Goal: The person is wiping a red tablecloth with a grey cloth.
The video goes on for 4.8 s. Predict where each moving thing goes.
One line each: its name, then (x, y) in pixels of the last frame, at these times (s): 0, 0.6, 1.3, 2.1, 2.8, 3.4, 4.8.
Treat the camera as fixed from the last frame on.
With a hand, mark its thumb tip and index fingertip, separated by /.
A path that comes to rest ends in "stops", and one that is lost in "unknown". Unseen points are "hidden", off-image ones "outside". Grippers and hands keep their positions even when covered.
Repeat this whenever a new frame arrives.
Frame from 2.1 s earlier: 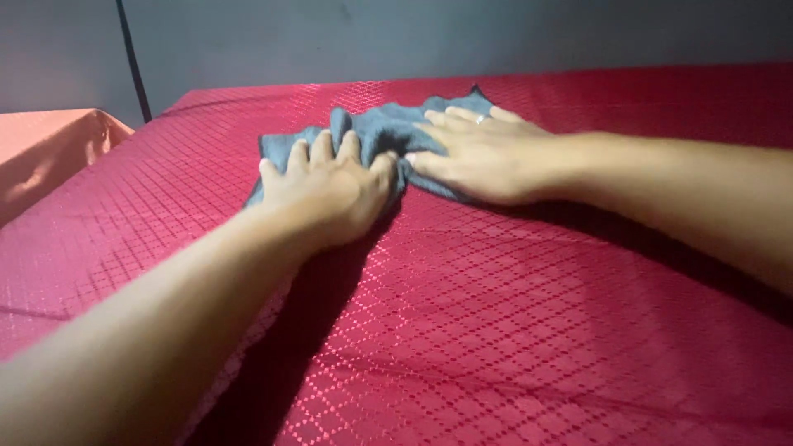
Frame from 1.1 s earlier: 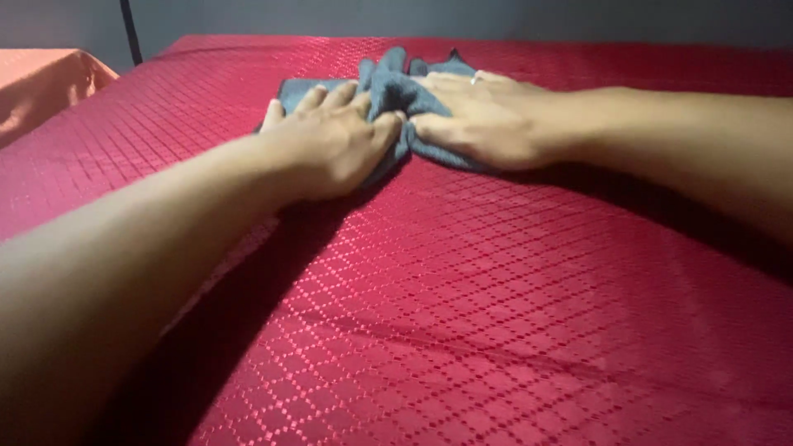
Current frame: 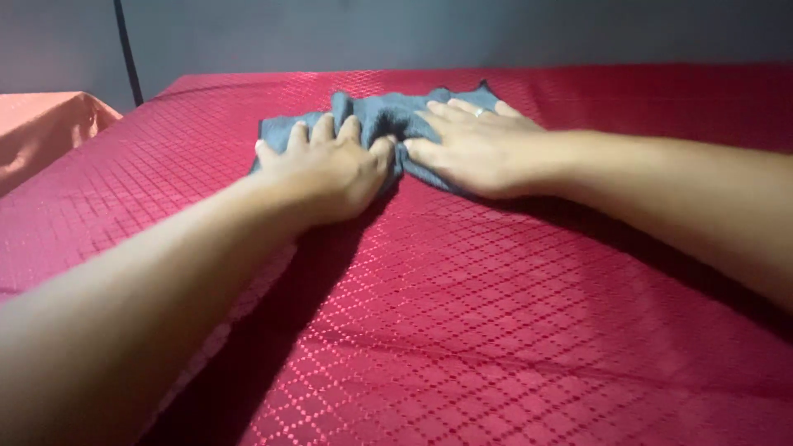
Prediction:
grey cloth: (382, 134) (427, 185) (424, 77) (426, 137) (459, 173) (495, 83) (457, 179)
left hand: (389, 150)/(359, 122) (437, 234)/(464, 195) (411, 109)/(417, 85) (429, 159)/(437, 143) (488, 244)/(442, 143) (517, 130)/(477, 70) (463, 225)/(435, 146)
right hand: (414, 157)/(411, 132) (483, 227)/(459, 147) (441, 84)/(457, 69) (463, 173)/(456, 148) (519, 202)/(491, 140) (538, 104)/(527, 95) (507, 223)/(477, 143)

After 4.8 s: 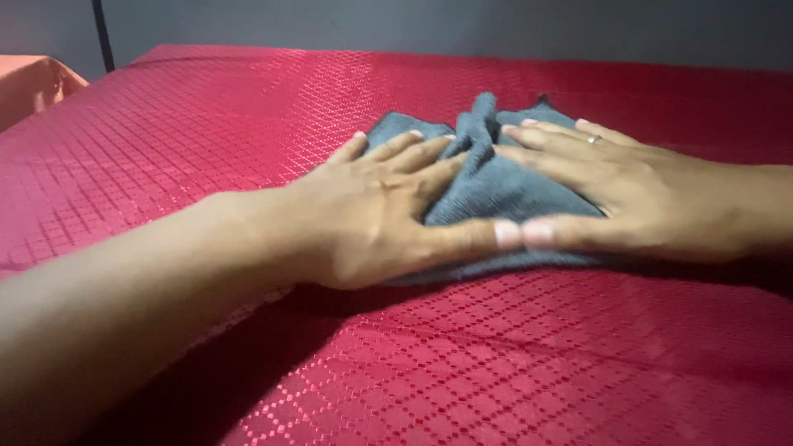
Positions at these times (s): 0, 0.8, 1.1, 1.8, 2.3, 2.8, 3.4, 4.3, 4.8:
grey cloth: (483, 186) (435, 80) (422, 104) (433, 197) (399, 119) (399, 84) (396, 153) (397, 123) (412, 85)
left hand: (497, 241)/(460, 147) (433, 112)/(429, 99) (426, 117)/(385, 87) (450, 235)/(414, 159) (388, 167)/(395, 145) (396, 95)/(361, 75) (413, 178)/(371, 144) (382, 172)/(387, 152) (411, 103)/(389, 78)
right hand: (533, 238)/(503, 147) (460, 90)/(466, 75) (446, 121)/(466, 84) (490, 234)/(469, 151) (431, 151)/(412, 109) (421, 95)/(443, 75) (438, 179)/(437, 133) (427, 155)/(400, 105) (429, 96)/(456, 74)

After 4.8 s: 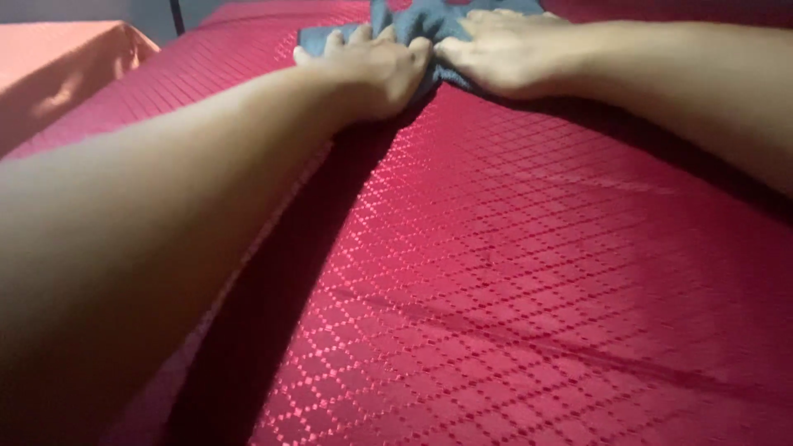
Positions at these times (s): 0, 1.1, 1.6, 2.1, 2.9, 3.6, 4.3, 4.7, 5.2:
grey cloth: (424, 35) (432, 136) (427, 65) (435, 33) (516, 78) (457, 87) (500, 32) (561, 47) (556, 93)
left hand: (422, 48)/(403, 31) (438, 165)/(419, 108) (415, 102)/(429, 76) (422, 59)/(427, 41) (510, 104)/(518, 88) (441, 123)/(461, 98) (484, 59)/(490, 37) (554, 64)/(536, 39) (555, 118)/(549, 85)
right hand: (440, 43)/(466, 23) (485, 167)/(455, 98) (454, 85)/(431, 53) (461, 47)/(469, 53) (549, 96)/(552, 51) (503, 111)/(483, 58) (525, 38)/(534, 47) (589, 60)/(629, 10) (622, 141)/(586, 93)

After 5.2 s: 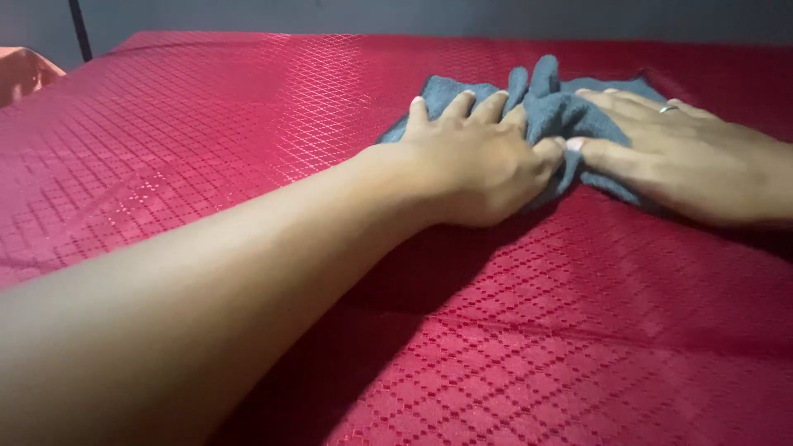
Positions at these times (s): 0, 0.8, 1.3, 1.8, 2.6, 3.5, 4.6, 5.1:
grey cloth: (545, 130) (455, 115) (482, 80) (525, 58) (489, 142) (473, 58) (483, 132) (536, 74)
left hand: (553, 158)/(542, 123) (492, 161)/(446, 91) (503, 122)/(455, 50) (544, 90)/(482, 40) (491, 183)/(519, 144) (461, 65)/(458, 62) (501, 157)/(465, 106) (532, 105)/(536, 92)
right hand: (603, 179)/(569, 131) (495, 145)/(480, 84) (500, 110)/(489, 78) (550, 79)/(555, 50) (537, 176)/(518, 112) (489, 72)/(489, 76) (533, 151)/(513, 105) (637, 83)/(623, 80)

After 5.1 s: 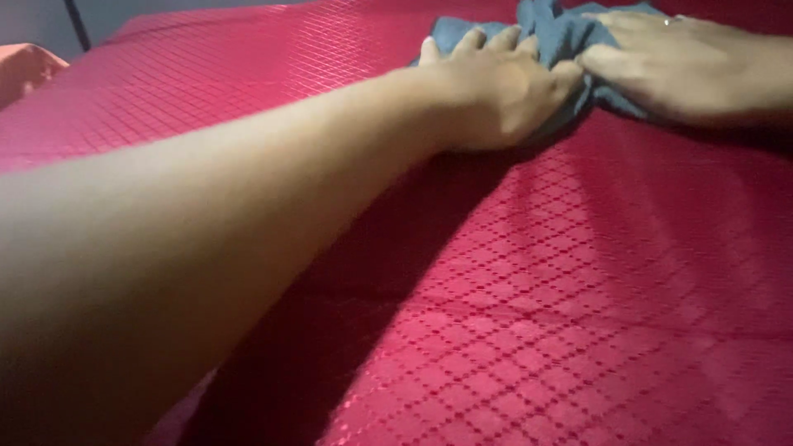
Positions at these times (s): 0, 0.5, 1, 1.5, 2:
grey cloth: (560, 52) (519, 27) (434, 54) (440, 130) (510, 143)
left hand: (564, 84)/(565, 71) (496, 36)/(493, 26) (421, 94)/(431, 74) (453, 169)/(444, 136) (523, 177)/(485, 127)
right hand: (667, 54)/(650, 53) outside/(530, 23) (451, 63)/(460, 37) (489, 162)/(463, 119) (574, 187)/(545, 154)

